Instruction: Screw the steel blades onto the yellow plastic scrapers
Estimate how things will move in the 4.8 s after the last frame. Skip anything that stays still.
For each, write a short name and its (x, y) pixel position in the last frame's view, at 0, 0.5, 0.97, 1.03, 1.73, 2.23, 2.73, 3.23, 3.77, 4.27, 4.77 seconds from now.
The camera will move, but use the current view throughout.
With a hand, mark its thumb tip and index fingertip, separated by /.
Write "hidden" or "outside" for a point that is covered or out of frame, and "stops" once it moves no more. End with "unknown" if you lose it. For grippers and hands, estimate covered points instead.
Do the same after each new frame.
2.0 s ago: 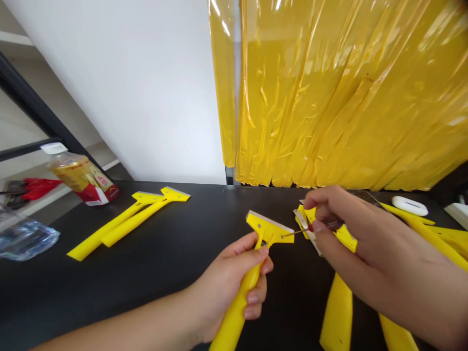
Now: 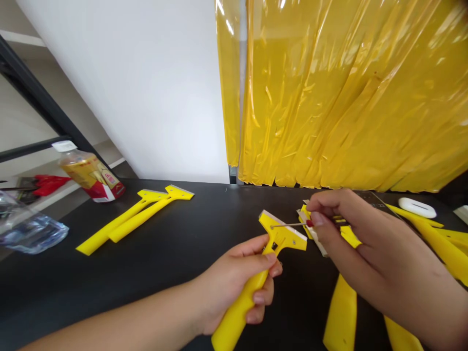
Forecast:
yellow plastic scraper: (257, 279) (256, 279) (256, 279) (256, 279) (256, 287) (260, 292) (257, 286) stops
small red-handled screwdriver: (309, 223) (309, 225) (308, 225) (307, 226) (313, 232) (318, 236) (313, 232) (313, 233) (312, 231) (308, 233) (309, 237)
steel scraper blade: (285, 224) (285, 224) (283, 223) (283, 223) (291, 236) (296, 241) (292, 236) stops
left hand: (281, 258)/(274, 258) (279, 257)/(274, 258) (280, 258)/(274, 259) (280, 258)/(274, 260) (286, 267)/(277, 266) (290, 272)/(285, 276) (285, 267)/(275, 262) (284, 268)/(277, 263) (284, 266)/(276, 258) stops

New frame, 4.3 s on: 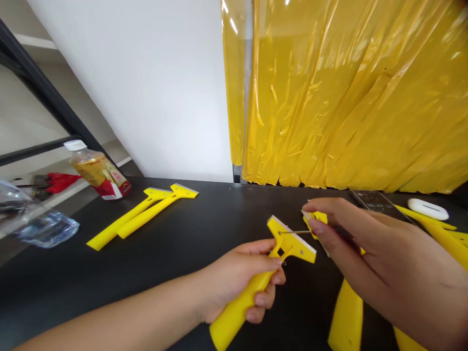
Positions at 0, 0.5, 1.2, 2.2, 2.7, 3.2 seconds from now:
yellow plastic scraper: (261, 282) (261, 282) (260, 282) (261, 240) stops
steel scraper blade: (295, 233) (294, 233) (295, 233) (306, 210) (320, 232) hidden
yellow plastic clamp plate: hidden hidden hidden (287, 234) (287, 234) (322, 232)
left hand: (288, 266)/(279, 258) (288, 264)/(279, 259) (288, 265)/(282, 254) (256, 246)/(264, 224) (258, 250)/(266, 229) (255, 250)/(266, 220)
right hand: (314, 231)/(305, 216) (316, 234)/(305, 207) (321, 229)/(312, 208) (309, 230)/(337, 252) (306, 230)/(335, 248) (328, 221)/(346, 233)

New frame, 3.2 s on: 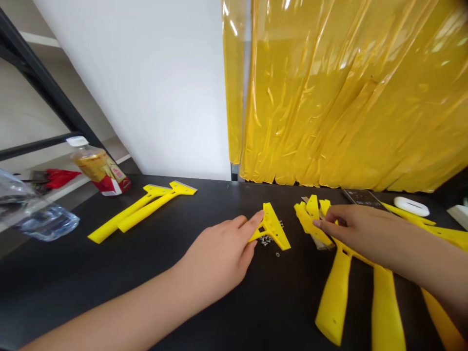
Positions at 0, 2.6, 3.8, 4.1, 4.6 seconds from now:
yellow plastic scraper: (154, 205) (230, 239) (236, 249) (236, 253) (237, 255)
small red-handled screwdriver: hidden (340, 215) (321, 220) (316, 231) (319, 229)
steel scraper blade: (186, 185) (269, 200) (273, 205) (274, 214) (274, 214)
left hand: (250, 242)/(261, 214) (257, 224)/(255, 226) (266, 235)/(264, 234) (268, 240)/(264, 239) (269, 240)/(265, 239)
right hand: (319, 215)/(336, 227) (345, 216)/(338, 219) (323, 222)/(340, 235) (315, 235)/(316, 233) (321, 229)/(314, 216)

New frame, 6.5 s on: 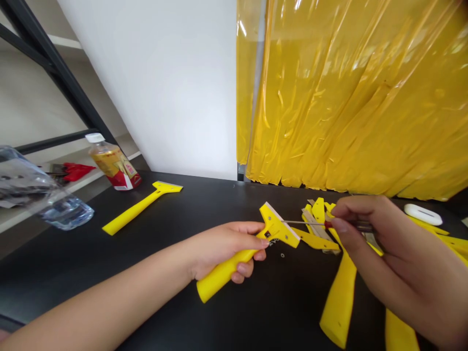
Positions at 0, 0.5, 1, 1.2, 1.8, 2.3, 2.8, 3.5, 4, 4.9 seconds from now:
yellow plastic scraper: (245, 255) (249, 263) (248, 269) (249, 268) (251, 273) (252, 270) (251, 271) (251, 271) (248, 231) (258, 233)
small red-handled screwdriver: (328, 224) (317, 230) (324, 239) (318, 235) (319, 242) (317, 238) (316, 232) (316, 241) (348, 212) (343, 260)
steel scraper blade: (283, 220) (287, 228) (289, 233) (290, 231) (291, 235) (292, 237) (293, 236) (292, 237) (284, 214) (290, 220)
left hand: (272, 248)/(272, 243) (278, 257)/(274, 254) (280, 262)/(277, 265) (281, 260)/(277, 260) (286, 263)/(279, 263) (285, 262)/(279, 258) (285, 263)/(278, 259) (282, 263)/(280, 259) (258, 234)/(268, 219) (259, 239)/(264, 219)
right hand: (333, 227)/(330, 220) (322, 234)/(319, 228) (328, 248)/(317, 234) (322, 255)/(310, 230) (322, 249)/(317, 232) (320, 242)/(317, 221) (321, 239)/(318, 221) (316, 239)/(314, 220) (323, 221)/(317, 219) (297, 234)/(304, 257)

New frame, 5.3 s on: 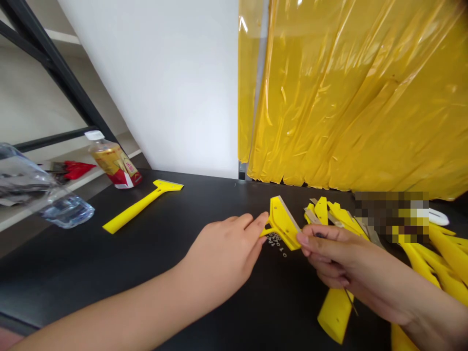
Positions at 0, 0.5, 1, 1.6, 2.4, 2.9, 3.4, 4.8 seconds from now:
yellow plastic scraper: (262, 233) (252, 228) (252, 234) (360, 254) (367, 261) stops
yellow plastic scraper: (143, 203) (143, 203) (143, 203) (143, 203) (163, 192) (178, 193) hidden (247, 251)
small red-handled screwdriver: (347, 292) (362, 237) (371, 204) (397, 185) (401, 193) (386, 199) (367, 205) hidden
steel scraper blade: (291, 216) (311, 214) (328, 213) stops
yellow plastic clamp plate: (285, 223) (306, 224) (324, 224) hidden hidden hidden hidden hidden
left hand: (261, 239)/(267, 218) (255, 231)/(266, 206) (261, 238)/(267, 206) (427, 277)/(386, 223) (171, 193)/(167, 194) (181, 195)/(178, 193) unknown

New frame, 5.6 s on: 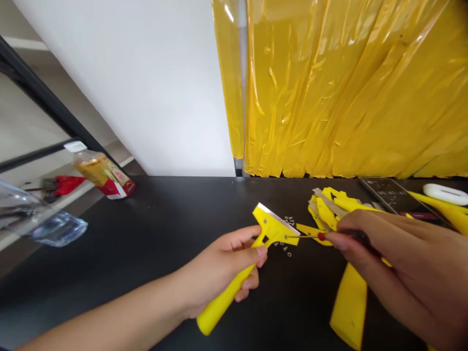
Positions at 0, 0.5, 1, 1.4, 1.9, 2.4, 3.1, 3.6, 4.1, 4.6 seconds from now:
yellow plastic scraper: (244, 271) (245, 268) (247, 268) (245, 268) (246, 273) (246, 271) (246, 274) (248, 280) (251, 282) (254, 287)
small red-handled screwdriver: hidden (319, 231) (310, 222) (314, 226) (317, 232) (314, 230) (326, 236) (313, 233) (315, 234) (326, 244)
left hand: (272, 249)/(271, 249) (274, 246)/(272, 241) (270, 243)/(269, 242) (270, 244)/(269, 242) (272, 247)/(271, 247) (272, 249)/(268, 251) (276, 252)/(271, 252) (281, 259)/(272, 260) (281, 266)/(273, 269) (283, 271)/(277, 275)

